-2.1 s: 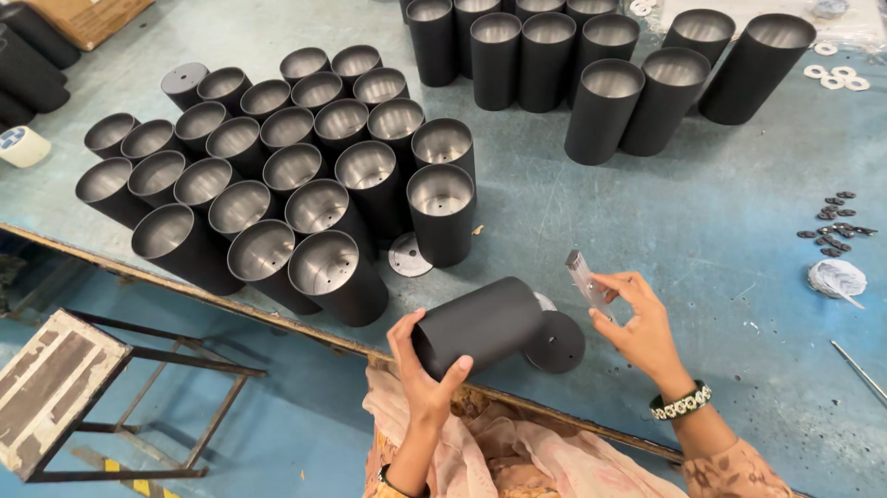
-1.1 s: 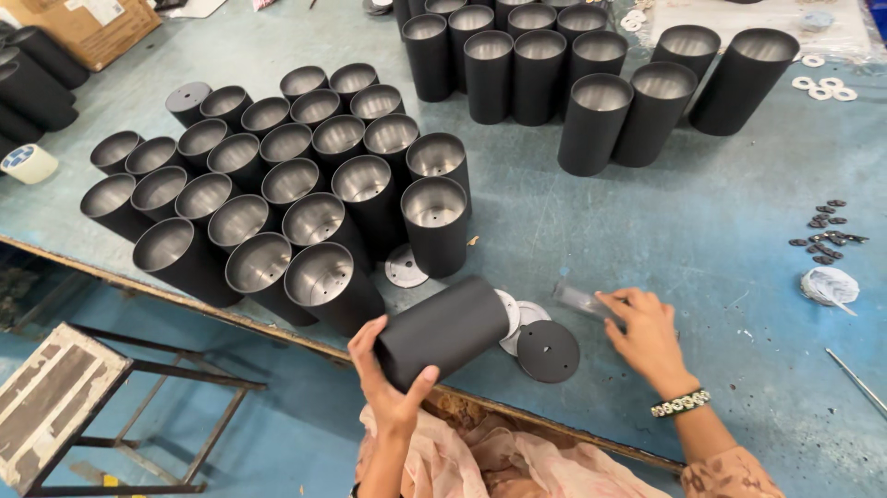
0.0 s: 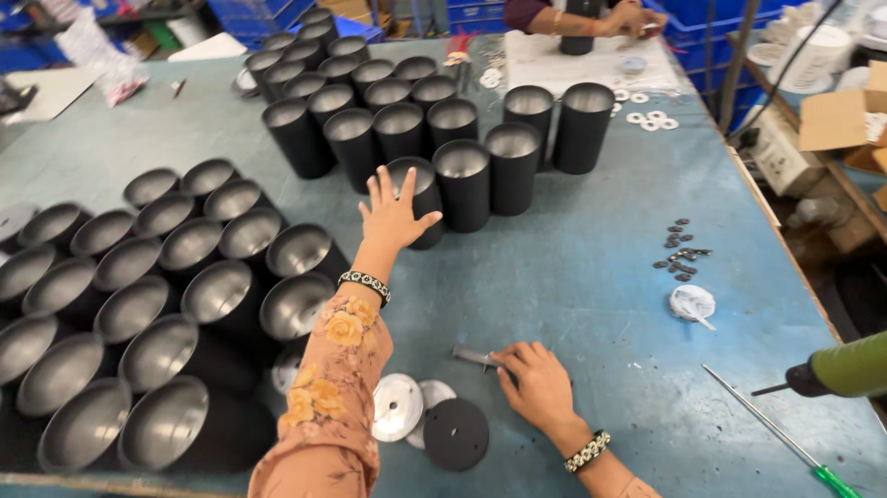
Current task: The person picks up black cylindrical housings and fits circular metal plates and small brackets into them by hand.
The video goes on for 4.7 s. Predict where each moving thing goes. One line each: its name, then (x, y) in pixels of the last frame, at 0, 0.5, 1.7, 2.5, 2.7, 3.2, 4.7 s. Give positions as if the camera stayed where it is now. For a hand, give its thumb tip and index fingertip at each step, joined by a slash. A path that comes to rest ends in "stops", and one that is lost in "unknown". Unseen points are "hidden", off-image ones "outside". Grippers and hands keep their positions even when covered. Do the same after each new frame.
black cylindrical housing: (417, 205) (386, 225) stops
black cylindrical housing: (297, 315) (297, 315) (350, 493) outside outside outside outside
metal bar tool with pins: (480, 358) (472, 364) (381, 442) (398, 470) (400, 458) (397, 422) (371, 445)
left hand: (438, 219)/(407, 169) (336, 318)/(285, 275) outside/(315, 494) outside outside outside outside
right hand: (500, 372)/(494, 357) (486, 375)/(481, 362) (398, 457)/(382, 423) (386, 464)/(371, 440) (391, 445)/(375, 428) (412, 443)/(399, 425) (366, 442)/(349, 430)

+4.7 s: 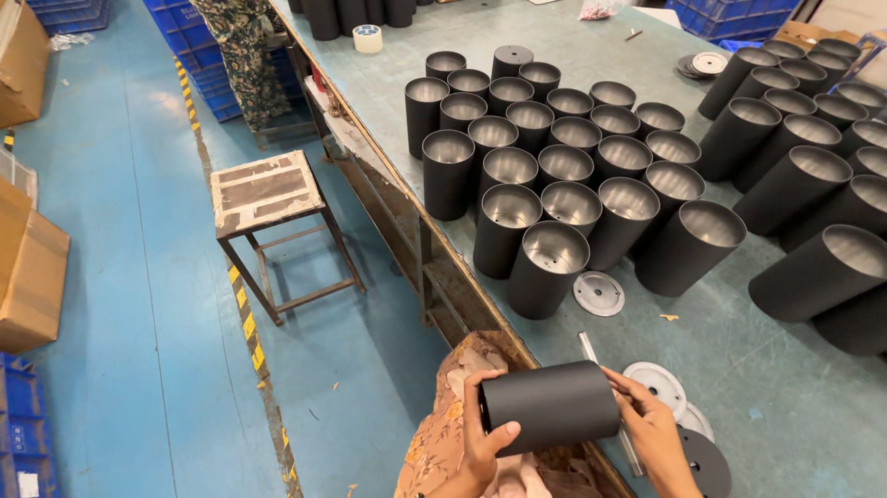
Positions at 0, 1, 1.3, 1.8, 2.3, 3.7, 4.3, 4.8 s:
black cylindrical housing: (549, 407) (591, 421) (581, 429) (571, 410) (573, 424) (587, 414) (621, 418) (593, 400)
metal bar tool with pins: (611, 403) (672, 408) (658, 426) (654, 426) (668, 444) (668, 423) (719, 419) (751, 434)
black round plate with holes: hidden hidden hidden hidden hidden hidden (691, 433) (693, 410)
left hand: (513, 429)/(496, 377) (532, 425)/(536, 371) (517, 389)/(542, 382) (508, 388)/(528, 368) (511, 410)/(522, 366) (530, 408)/(535, 362) (576, 396)/(574, 366) (557, 382)/(554, 355)
right hand: (612, 397)/(602, 376) (674, 421)/(670, 396) (651, 441)/(652, 408) (678, 471)/(658, 446) (653, 458)/(662, 423) (675, 439)/(662, 407) (717, 457)/(727, 424) (747, 460)/(761, 432)

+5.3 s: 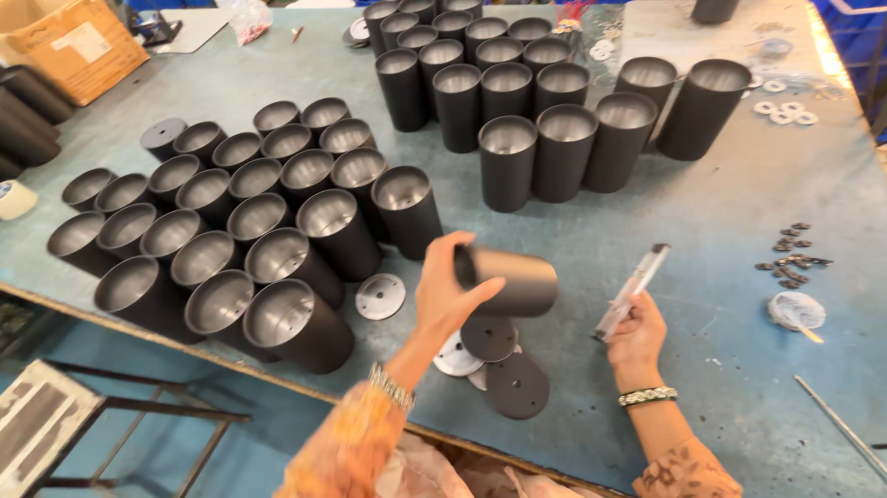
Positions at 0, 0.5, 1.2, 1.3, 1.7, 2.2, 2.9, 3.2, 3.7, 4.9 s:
black cylindrical housing: (507, 282) (545, 194) stops
black cylindrical housing: (407, 210) (407, 210) (432, 225) (419, 241) (387, 410) (365, 450) (365, 456) (387, 456) (418, 443) (409, 449)
metal bar tool with pins: (631, 293) (616, 296) (603, 291) (598, 290) (516, 338) (437, 409) (434, 419) (447, 379) (488, 348) (487, 411)
black round plate with holes: hidden hidden hidden hidden (440, 374) (436, 406) hidden hidden hidden hidden
left hand: (497, 285)/(468, 240) (566, 193)/(548, 141) (451, 245)/(439, 185) (439, 254)/(419, 199) (311, 448)/(326, 396) outside/(291, 442) outside/(289, 448) outside/(305, 464) outside/(334, 433) (347, 492)/(338, 433)
right hand: (639, 297)/(633, 282) (622, 299)/(615, 284) (603, 296)/(604, 281) (599, 298)/(601, 283) (522, 346)/(513, 325) (441, 422)/(422, 389) (434, 430)/(419, 393) (452, 390)/(431, 379) (491, 377)/(478, 358) (488, 404)/(472, 383)

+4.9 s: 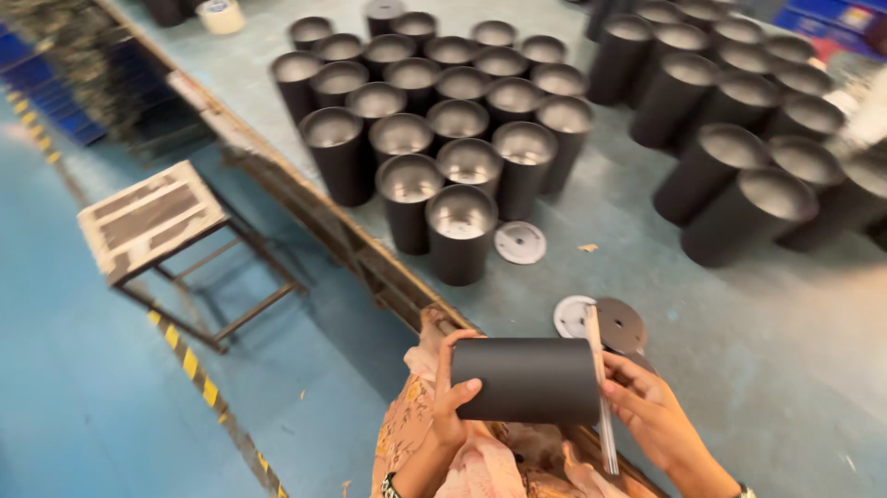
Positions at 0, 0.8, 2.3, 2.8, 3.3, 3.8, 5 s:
black cylindrical housing: (525, 380) (523, 377) (630, 281) (676, 196) (688, 174) (696, 172) (696, 172)
black cylindrical housing: (521, 169) (521, 169) (521, 169) (521, 169) (521, 169) (521, 169) (508, 355)
metal bar tool with pins: (601, 387) (604, 380) (760, 349) (740, 328) (741, 323) (748, 325) (613, 357)
black round plate with holes: hidden (585, 382) (654, 365) stops
left hand: (475, 384)/(473, 333) (477, 376)/(477, 330) (624, 289)/(606, 224) (720, 187)/(714, 133) (759, 159)/(740, 108) (580, 118)/(541, 84) (449, 374)/(448, 313)
right hand: (608, 381)/(593, 356) (605, 387)/(597, 352) (761, 350)/(771, 343) (748, 328)/(754, 320) (750, 325)/(753, 315) (756, 327)/(762, 318) (618, 352)/(603, 326)

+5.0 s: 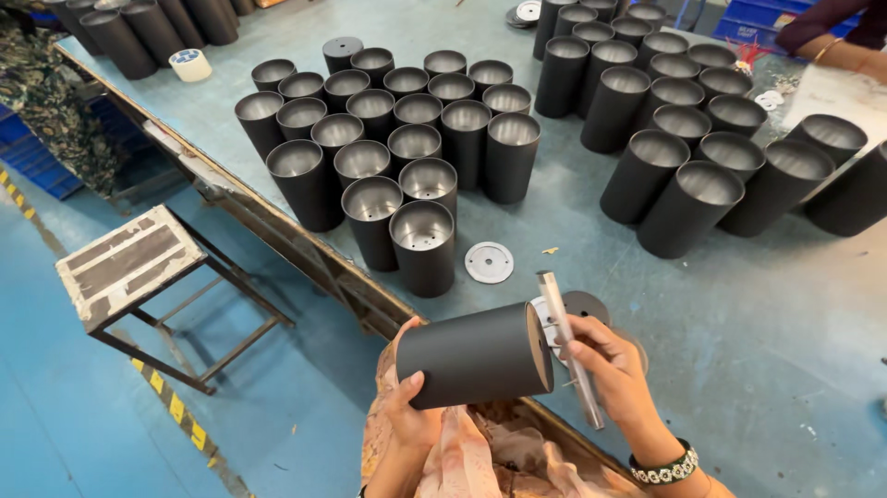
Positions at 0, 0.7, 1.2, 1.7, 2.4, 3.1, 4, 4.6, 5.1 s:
black cylindrical housing: (474, 357) (452, 373) (456, 371) (468, 374) (492, 371) (459, 375) (452, 376) (454, 380) (473, 389)
metal bar tool with pins: (571, 350) (527, 356) (524, 351) (525, 327) (558, 325) (508, 341) (507, 351) (495, 328) (532, 324)
left hand: (417, 377)/(417, 324) (417, 407)/(382, 336) (421, 414)/(390, 341) (446, 413)/(412, 344) (449, 404)/(429, 334) (420, 392)/(399, 353) (427, 386)/(395, 354) (433, 402)/(401, 362) (442, 442)/(402, 371)
right hand: (575, 345)/(560, 323) (525, 348)/(514, 329) (525, 349)/(513, 334) (536, 352)/(522, 339) (564, 345)/(549, 336) (515, 344)/(507, 333) (510, 353)/(499, 336) (514, 345)/(496, 338) (540, 341)/(522, 342)

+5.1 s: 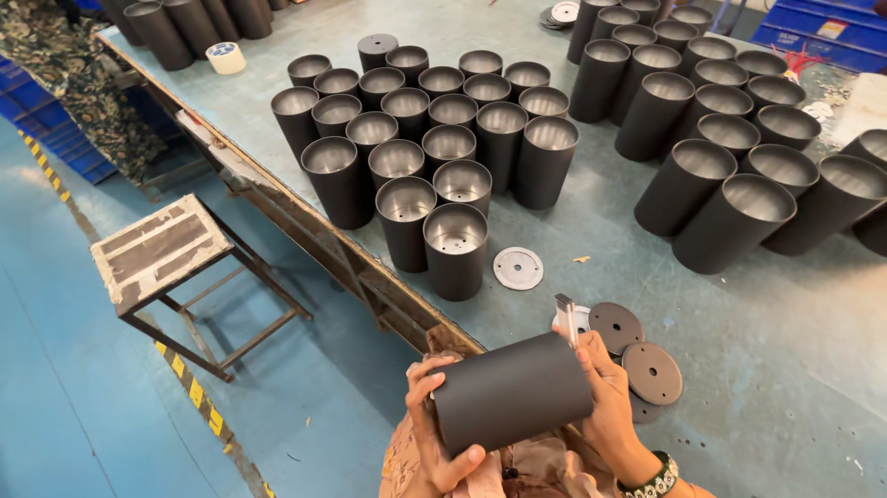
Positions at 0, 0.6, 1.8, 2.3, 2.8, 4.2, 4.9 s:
black cylindrical housing: (511, 393) (520, 386) (487, 350) (484, 353) (493, 381) (506, 378) (500, 385)
metal bar tool with pins: (571, 329) (589, 332) (631, 369) (626, 371) (573, 361) (569, 339) (574, 379)
left hand: (480, 446)/(440, 371) (474, 431)/(445, 353) (466, 358)/(440, 322) (433, 354)/(434, 328) (437, 391)/(439, 343) (464, 414)/(442, 348) (437, 389)/(448, 349)
right hand: (580, 347)/(559, 347) (592, 354)/(566, 336) (640, 346)/(618, 336) (632, 348)/(612, 339) (572, 341)/(556, 324) (572, 350)/(558, 332) (583, 353)/(568, 314)

